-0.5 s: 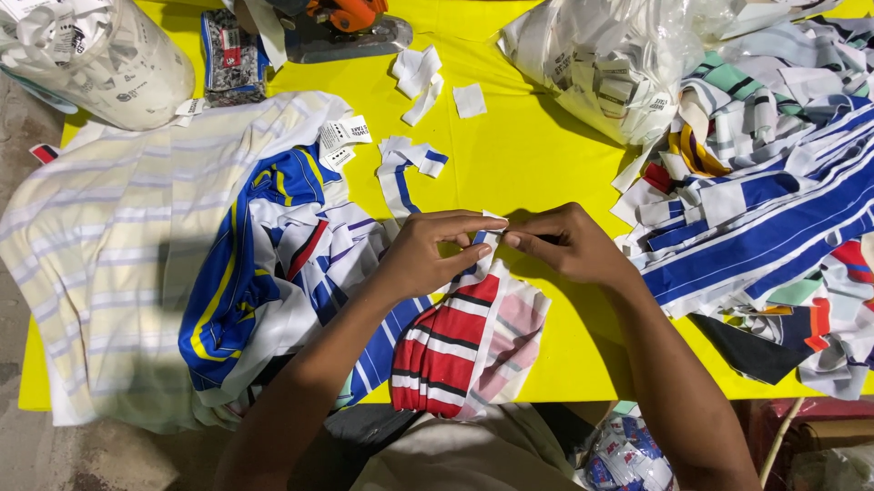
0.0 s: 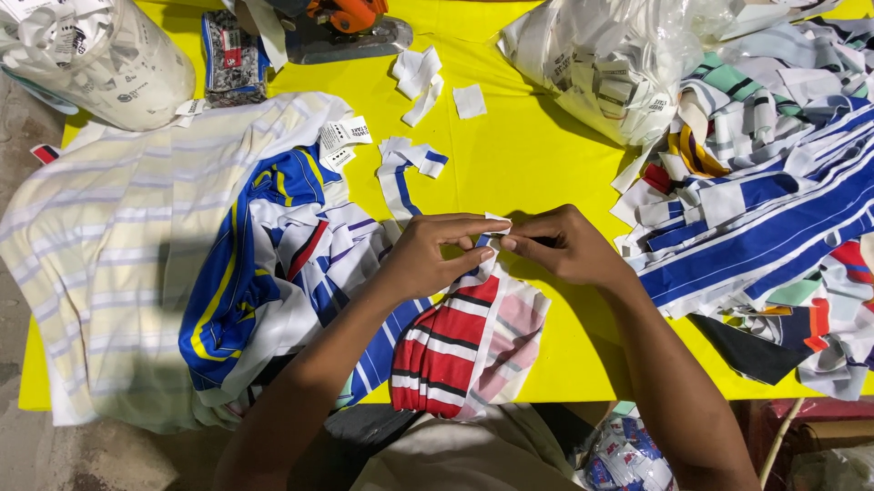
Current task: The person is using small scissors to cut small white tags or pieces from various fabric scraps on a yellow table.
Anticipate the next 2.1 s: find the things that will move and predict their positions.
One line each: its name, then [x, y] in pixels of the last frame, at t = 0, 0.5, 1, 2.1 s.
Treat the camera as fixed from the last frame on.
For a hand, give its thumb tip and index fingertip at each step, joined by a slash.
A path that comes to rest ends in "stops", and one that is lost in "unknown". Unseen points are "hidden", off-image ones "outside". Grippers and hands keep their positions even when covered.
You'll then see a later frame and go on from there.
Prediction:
small black scissors: [533, 239] [530, 235] [514, 230] [511, 219]
small white fabric piece: [497, 221] [494, 217] [425, 178] [394, 166]
left hand: [491, 252]/[507, 225] [487, 248]/[507, 218] [425, 185]/[436, 173] [391, 181]/[412, 172]
right hand: [505, 241]/[484, 237] [509, 238]/[489, 231] [503, 239]/[501, 222] [503, 227]/[509, 207]

